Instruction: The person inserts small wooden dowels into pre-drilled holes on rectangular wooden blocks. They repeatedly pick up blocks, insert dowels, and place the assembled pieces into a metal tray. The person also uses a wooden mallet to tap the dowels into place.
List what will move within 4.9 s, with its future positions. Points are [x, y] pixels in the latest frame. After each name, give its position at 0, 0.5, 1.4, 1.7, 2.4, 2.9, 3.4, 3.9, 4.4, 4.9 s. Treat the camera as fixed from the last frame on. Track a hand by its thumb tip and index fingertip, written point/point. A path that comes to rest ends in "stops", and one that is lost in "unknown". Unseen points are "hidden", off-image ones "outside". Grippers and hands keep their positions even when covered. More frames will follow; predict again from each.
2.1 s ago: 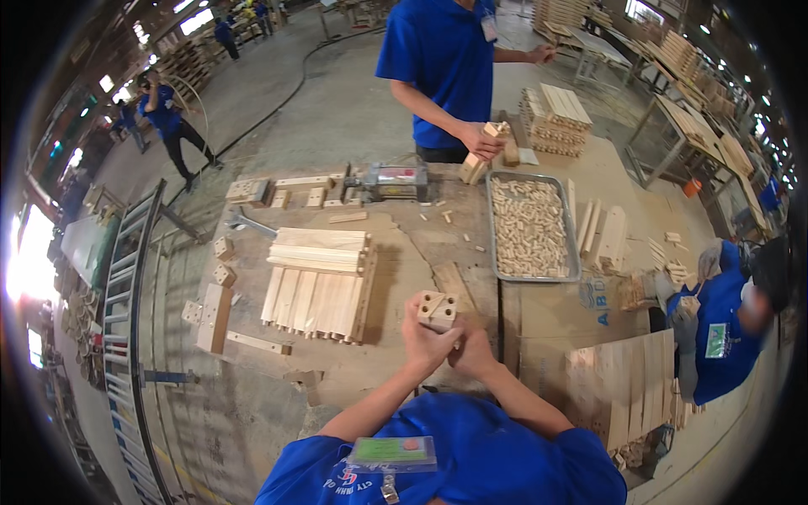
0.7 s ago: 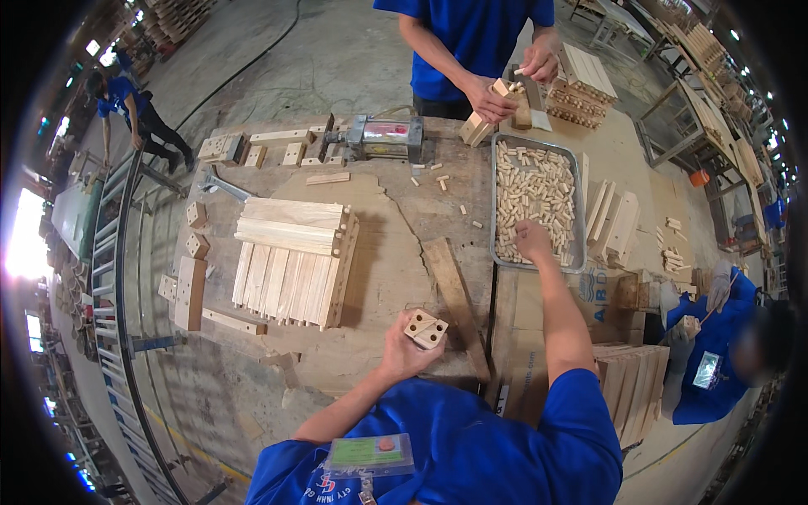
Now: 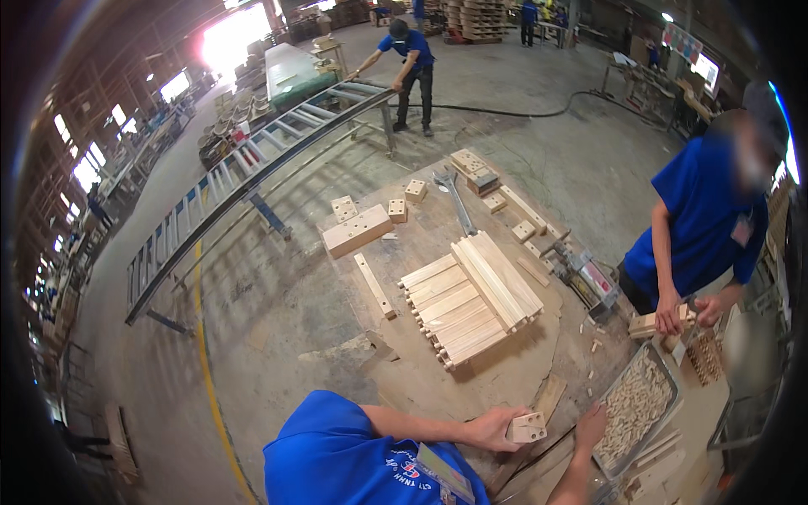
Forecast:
pair of drilled wooden blocks: [526, 428] [522, 429] [521, 437] [522, 435] [523, 436] [523, 437] [521, 440] [516, 452] stops
handful of small wooden dowels: hidden hidden [624, 437] [622, 439] [571, 452] [566, 458] [556, 458] [533, 453] [526, 448] [552, 474]
left hand: [521, 445]/[534, 420] [519, 445]/[532, 421] [515, 452]/[530, 427] [514, 450]/[531, 425] [514, 451]/[530, 427] [512, 452]/[531, 428] [512, 456]/[533, 425] [507, 461]/[527, 439] stops
right hand: [598, 399]/[598, 406] [641, 420]/[631, 418] [638, 429]/[635, 425] [636, 428]/[637, 422] [589, 444]/[585, 442] [573, 456]/[577, 453] [553, 458]/[554, 455] [533, 455]/[537, 452] [528, 457]/[534, 455] [563, 460]/[562, 441]

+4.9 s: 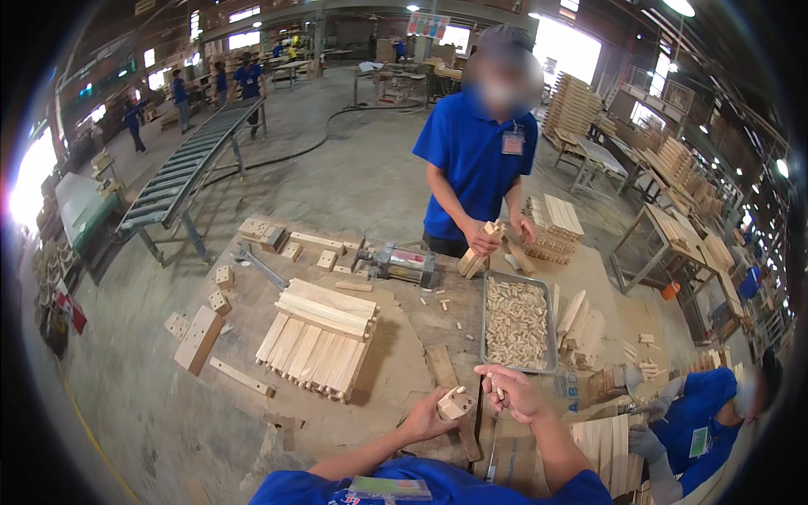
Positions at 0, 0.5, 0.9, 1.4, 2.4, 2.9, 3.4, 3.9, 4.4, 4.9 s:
pair of drilled wooden blocks: [454, 404] [437, 397] [460, 410] [457, 406] [457, 410] [454, 408] [454, 407] [455, 412] [451, 409] [447, 404]
handful of small wooden dowels: [497, 391] [470, 385] [472, 393] [462, 392] [461, 398] [501, 389] [484, 395] [471, 399] [467, 398] [489, 418]
left hand: [461, 419]/[455, 394] [448, 411]/[440, 388] [459, 423]/[457, 399] [460, 418]/[457, 392] [460, 421]/[457, 396] [460, 420]/[453, 393] [458, 420]/[452, 392] [459, 422]/[453, 397] [457, 421]/[451, 396] [452, 413]/[443, 388]
right hand: [492, 376]/[478, 368] [476, 374]/[469, 379] [475, 396]/[476, 394] [466, 395]/[466, 390] [462, 402]/[459, 396] [498, 385]/[490, 380] [479, 395]/[480, 392] [475, 405]/[476, 400] [471, 406]/[473, 399] [493, 412]/[490, 404]

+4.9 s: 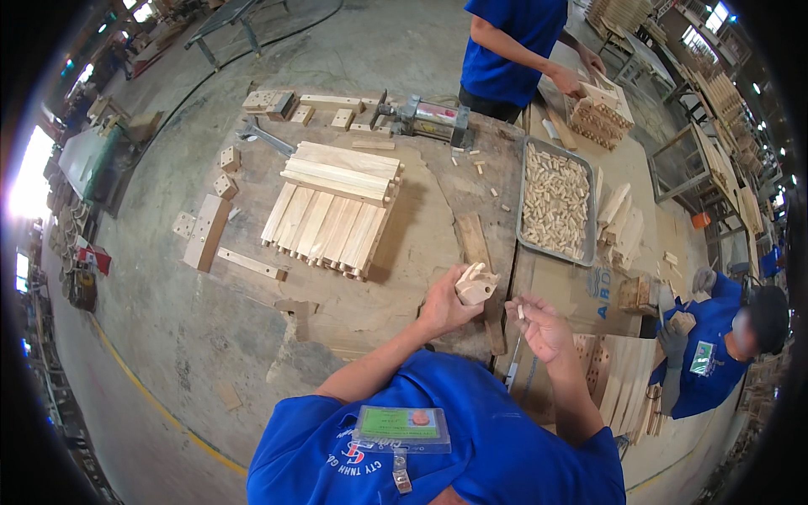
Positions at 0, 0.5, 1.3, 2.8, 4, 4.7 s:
handful of small wooden dowels: [520, 311] [511, 310] [494, 297] hidden hidden [455, 314]
left hand: [480, 300]/[473, 268] [481, 301]/[475, 271] [489, 308]/[474, 280] [472, 315]/[466, 277] [471, 319]/[468, 282] [473, 312]/[471, 284]
right hand: [526, 305]/[523, 295] [517, 309]/[511, 301] [501, 300]/[502, 291] [479, 314]/[499, 304] [497, 316]/[494, 319] [450, 323]/[463, 320]

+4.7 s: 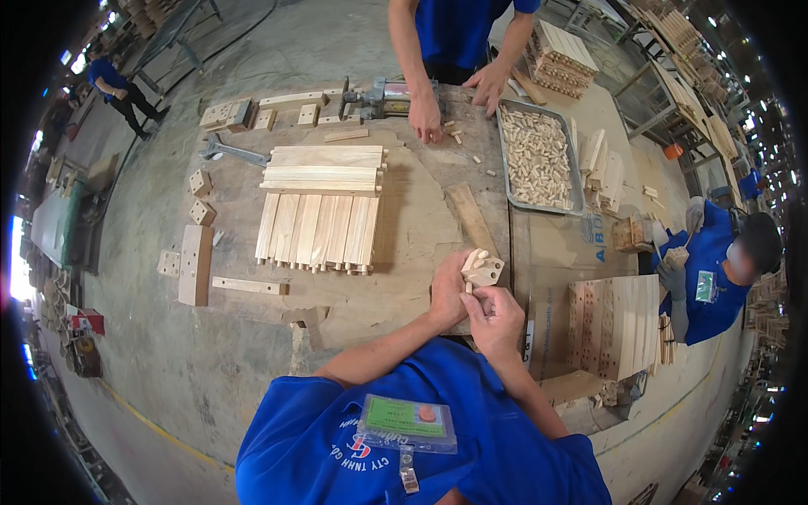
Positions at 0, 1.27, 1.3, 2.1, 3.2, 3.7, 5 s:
pair of drilled wooden blocks: [484, 270] [486, 278] [486, 278] [486, 274] [486, 270] [483, 269] [495, 238]
long wooden mallet: [478, 237] [478, 237] [478, 237] [478, 237] [478, 237] [483, 236] [626, 228]
handful of small wooden dowels: [470, 288] [497, 270] [497, 271] [529, 286] [491, 264] hidden hidden
left hand: [485, 281]/[477, 255] [493, 285]/[482, 257] [493, 285]/[481, 257] [489, 284]/[480, 257] [492, 282]/[480, 254] [489, 283]/[477, 248] [502, 258]/[500, 224]
right hand: [468, 298]/[479, 292] [508, 277]/[509, 270] [507, 278]/[508, 270] [531, 291]/[529, 284] [508, 286]/[501, 280] [496, 284]/[511, 262] [570, 351]/[589, 331]

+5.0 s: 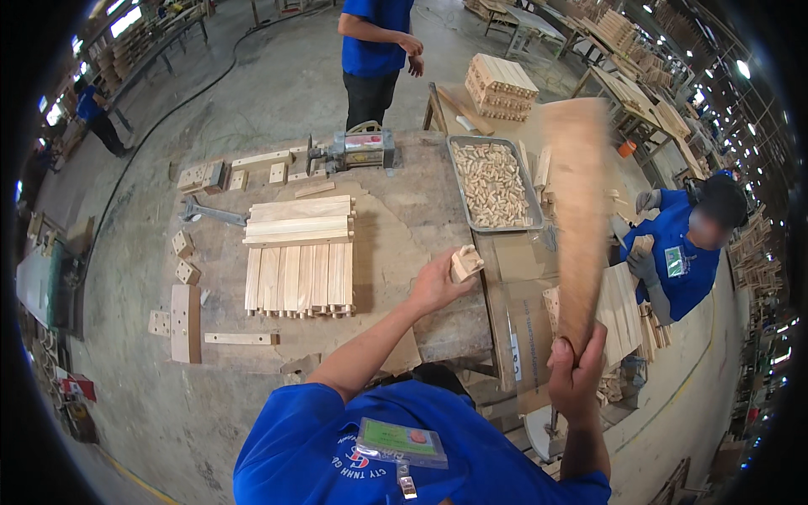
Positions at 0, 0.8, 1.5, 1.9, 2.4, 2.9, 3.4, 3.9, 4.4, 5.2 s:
pair of drilled wooden blocks: [466, 264] [470, 265] [463, 267] [427, 270] [453, 306] [440, 309] [437, 303] [438, 304] [438, 305] [457, 295]
long wooden mallet: [579, 227] [518, 261] [503, 270] [452, 279] [454, 271] stops
handful of small wooden dowels: hidden hidden hidden hidden hidden hidden [495, 200] [501, 195] [484, 207] [518, 267]
left hand: [475, 280]/[468, 250] [475, 281]/[467, 249] [471, 279]/[459, 253] [411, 237]/[422, 248] [429, 300]/[446, 320] [460, 321]/[455, 294] [459, 311]/[451, 290] [460, 311]/[452, 290] [461, 313]/[452, 292] [476, 308]/[461, 291]
right hand: [551, 346]/[566, 326] [533, 352]/[547, 338] [521, 339]/[532, 326] [467, 335]/[481, 311] [456, 307]/[467, 279] [467, 294]/[458, 257] [489, 209]/[487, 199] [506, 191]/[501, 188] [478, 205]/[483, 204] [512, 270]/[511, 266]

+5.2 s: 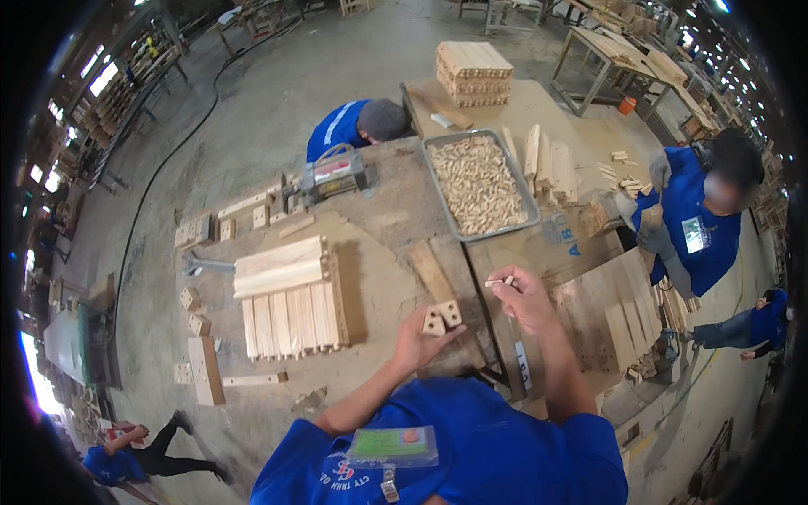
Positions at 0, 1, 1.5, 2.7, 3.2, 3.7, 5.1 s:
pair of drilled wooden blocks: [442, 318] [442, 336] [439, 325] [456, 326] [458, 326] [458, 325] [465, 321]
handful of small wooden dowels: [500, 282] [471, 313] [455, 329] [483, 336] [468, 326] [462, 319] [454, 322]
left hand: [463, 330]/[446, 313] [460, 343]/[454, 320] [459, 336]/[451, 316] [468, 336]/[461, 313] [471, 337]/[461, 311] stops
right hand: [493, 287]/[493, 282] [459, 337]/[452, 323] [452, 323]/[458, 313] [486, 330]/[487, 330] [472, 326]/[478, 322] [466, 326]/[475, 323] [466, 325]/[458, 318]

